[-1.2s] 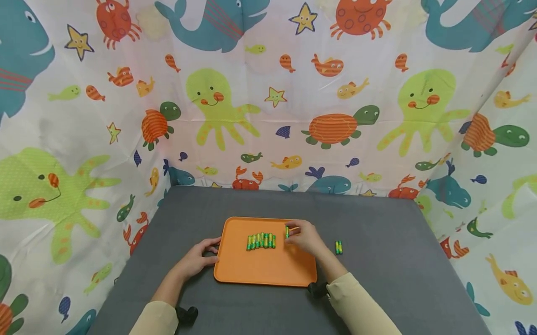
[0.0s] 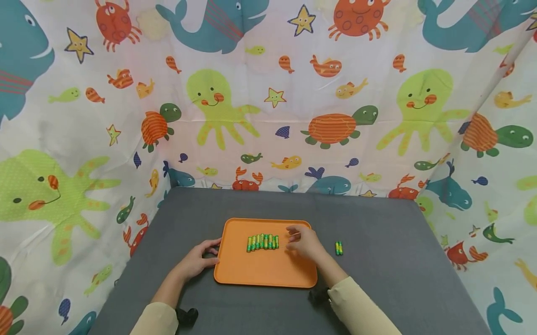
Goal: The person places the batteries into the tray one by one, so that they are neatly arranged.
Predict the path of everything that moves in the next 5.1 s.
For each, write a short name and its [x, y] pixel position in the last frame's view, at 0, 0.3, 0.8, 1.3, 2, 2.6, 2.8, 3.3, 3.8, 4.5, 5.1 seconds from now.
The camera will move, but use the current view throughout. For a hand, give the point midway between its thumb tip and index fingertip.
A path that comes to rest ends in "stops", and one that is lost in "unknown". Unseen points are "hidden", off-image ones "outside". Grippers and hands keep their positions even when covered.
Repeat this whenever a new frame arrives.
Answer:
green and yellow battery: [341, 248] [341, 248] [341, 248] [341, 248] [341, 247] [334, 235] [323, 233] [297, 235] [282, 241] stops
right hand: [288, 236] [299, 232] [322, 233] [338, 241] [340, 247] [333, 234] [323, 232] [298, 233] [286, 236] [302, 233] [325, 235]

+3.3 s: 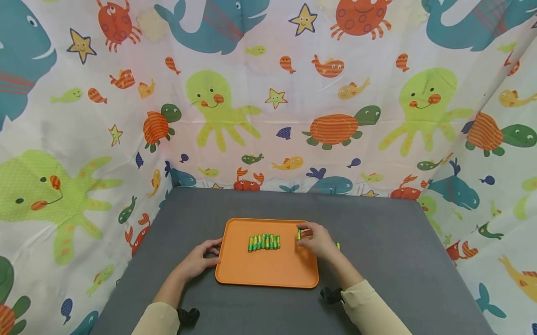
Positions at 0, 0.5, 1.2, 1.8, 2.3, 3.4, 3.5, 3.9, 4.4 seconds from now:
green and yellow battery: [299, 234] [283, 241] stops
green and yellow battery: [338, 246] [338, 246] [338, 246] [340, 247] [341, 247] [335, 242] [329, 240] [308, 238] [294, 240]
right hand: [299, 233] [287, 236] [303, 233] [327, 235] [337, 243] [334, 240] [329, 238] [308, 236] [293, 238]

